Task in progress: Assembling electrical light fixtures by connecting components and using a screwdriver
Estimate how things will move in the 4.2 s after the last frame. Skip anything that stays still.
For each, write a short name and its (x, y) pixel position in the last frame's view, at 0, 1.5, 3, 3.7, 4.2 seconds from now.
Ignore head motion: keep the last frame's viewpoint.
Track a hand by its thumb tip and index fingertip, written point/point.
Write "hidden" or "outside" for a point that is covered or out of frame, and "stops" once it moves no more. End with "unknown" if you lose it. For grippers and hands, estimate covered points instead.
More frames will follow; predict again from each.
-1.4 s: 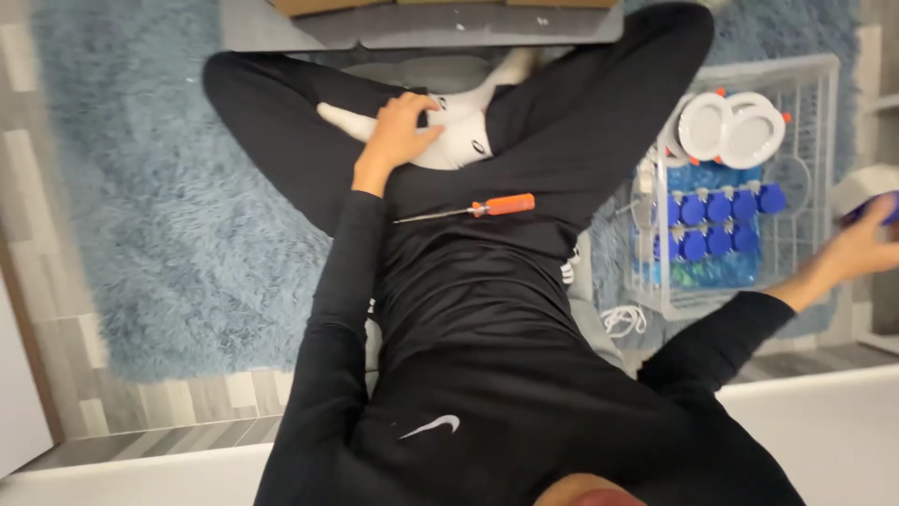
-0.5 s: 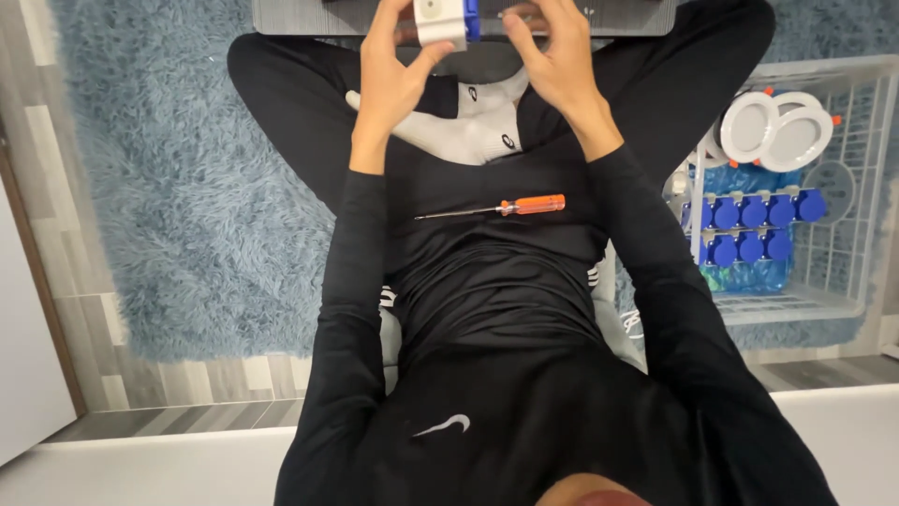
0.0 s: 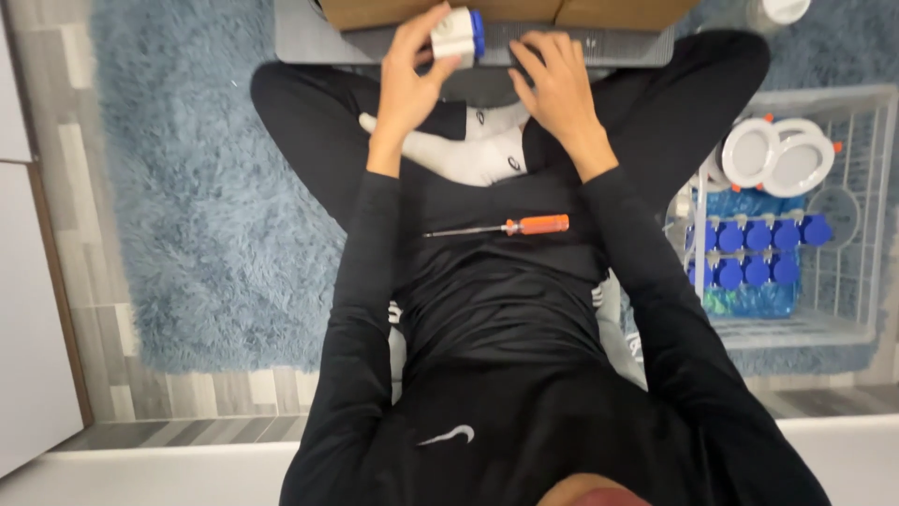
white socket box with blue cap: (457, 35) (484, 44) (487, 46) stops
left hand: (453, 58)/(442, 7) (487, 34)/(480, 25) outside (513, 63)/(507, 33) (506, 54)/(506, 34)
right hand: (512, 64)/(513, 43) (482, 64)/(505, 13) (478, 65)/(504, 13) (519, 168)/(519, 149) (532, 229)/(521, 220)

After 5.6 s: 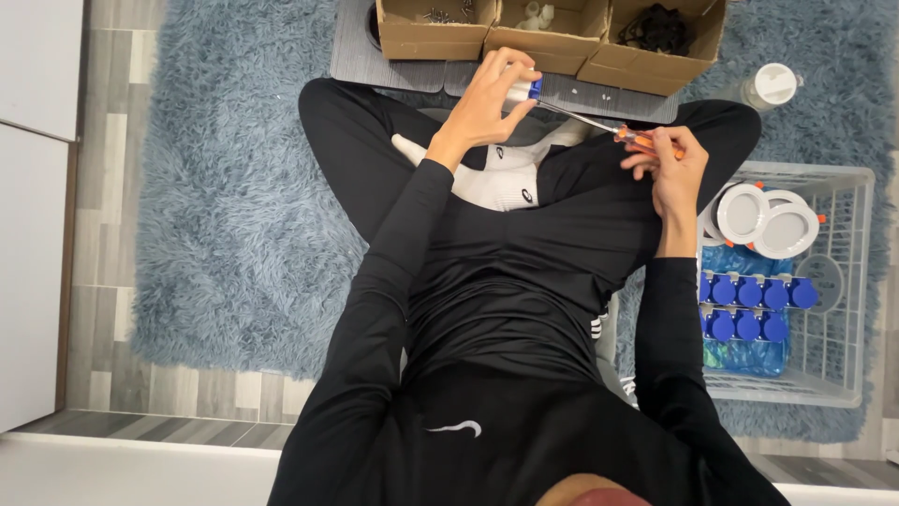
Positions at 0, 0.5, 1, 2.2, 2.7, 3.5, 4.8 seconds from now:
right hand: (657, 128)/(653, 137) (643, 138)/(646, 137) (646, 131)/(638, 135) (643, 132)/(645, 126) (647, 128)/(647, 127) (644, 135)/(659, 114) (654, 127)/(659, 120)

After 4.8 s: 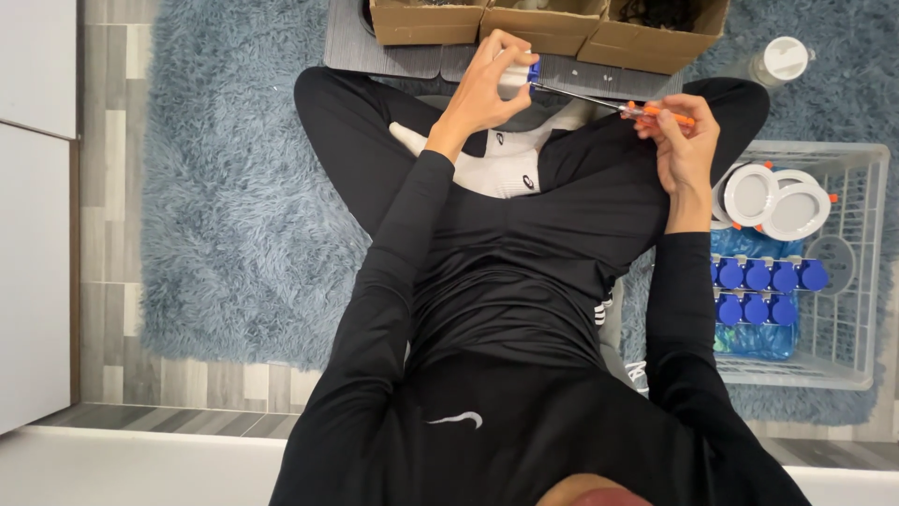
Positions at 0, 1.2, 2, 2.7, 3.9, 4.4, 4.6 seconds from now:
orange-handled screwdriver: (621, 108) (622, 109) (630, 112) (643, 107) (622, 106) stops
left hand: (526, 86)/(536, 64) (527, 86)/(535, 62) (543, 81)/(551, 57) outside (507, 104)/(529, 72) (536, 95)/(530, 83) (532, 86)/(535, 75)
right hand: (658, 109)/(664, 102) (654, 116)/(663, 103) (664, 122)/(671, 121) (675, 123)/(685, 122) (669, 112)/(663, 108) stops

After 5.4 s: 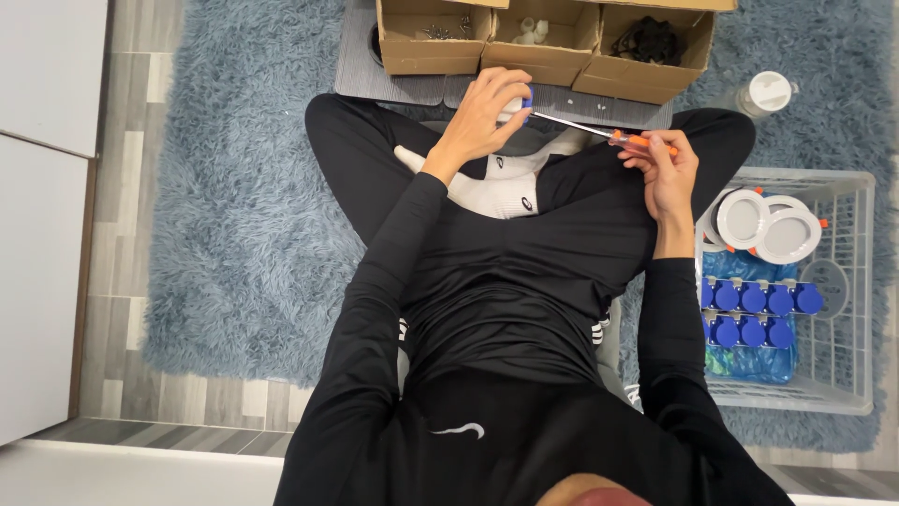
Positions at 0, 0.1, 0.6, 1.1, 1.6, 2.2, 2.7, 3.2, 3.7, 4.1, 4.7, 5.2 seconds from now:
right hand: (650, 136)/(645, 136) (651, 135)/(645, 136) (638, 133)/(636, 145) (642, 126)/(626, 138) (646, 126)/(622, 139) (637, 129)/(625, 136) (645, 126)/(625, 137) (642, 129)/(623, 134) (641, 128)/(625, 136) (623, 142)/(626, 131) (636, 130)/(622, 139) (623, 139)/(624, 132)

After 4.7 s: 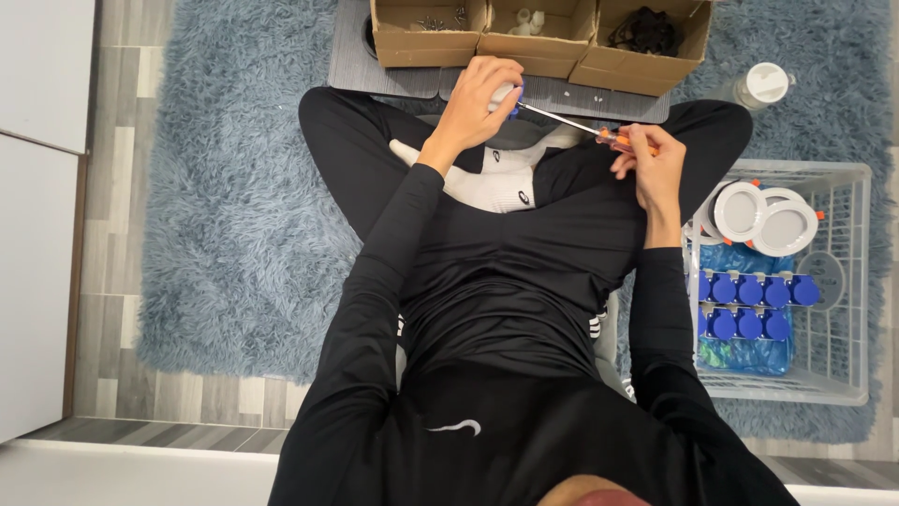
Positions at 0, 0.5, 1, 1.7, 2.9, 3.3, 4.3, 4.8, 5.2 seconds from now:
orange-handled screwdriver: (597, 132) (596, 132) (598, 132) (603, 130) (613, 123) (618, 120) (610, 121) (605, 126) (602, 125)
right hand: (633, 123)/(619, 132) (620, 133)/(622, 126) (635, 124)/(620, 129) (635, 124)/(627, 129) (645, 134)/(649, 128) (649, 132)/(651, 127) (649, 129)/(647, 124) (645, 129)/(641, 126) (640, 127)/(637, 124)

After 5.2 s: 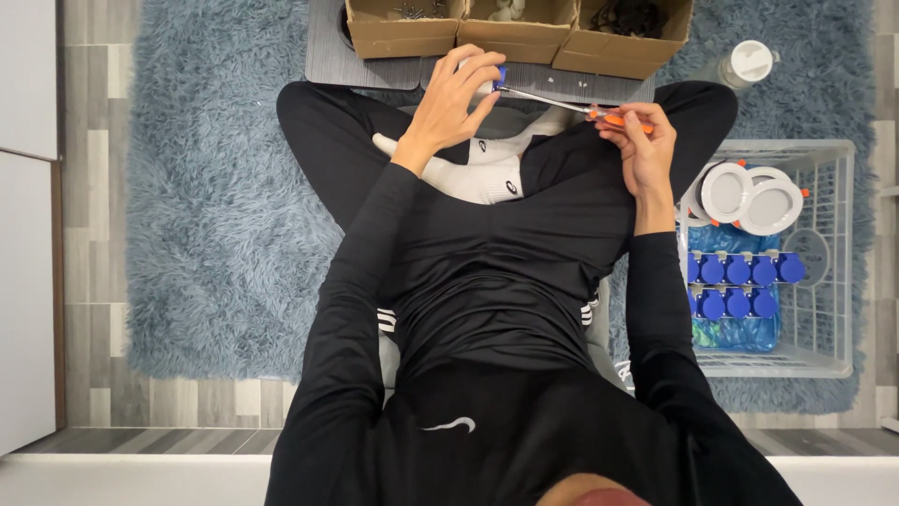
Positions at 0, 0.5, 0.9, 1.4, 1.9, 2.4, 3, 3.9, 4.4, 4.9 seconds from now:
left hand: (497, 92)/(498, 82) (497, 92)/(497, 83) (495, 92)/(498, 84) (494, 92)/(502, 85) (490, 95)/(498, 87) (489, 94)/(496, 86) (489, 90)/(496, 85) (500, 73)/(503, 70) outside/(424, 5) (496, 89)/(489, 50)
right hand: (625, 112)/(622, 109) (624, 113)/(620, 112) (616, 105)/(616, 117) (621, 98)/(602, 105) (604, 117)/(613, 105) (608, 111)/(611, 106) (607, 113)/(605, 112) (624, 114)/(624, 117) (627, 113)/(624, 113) (628, 112)/(625, 103)

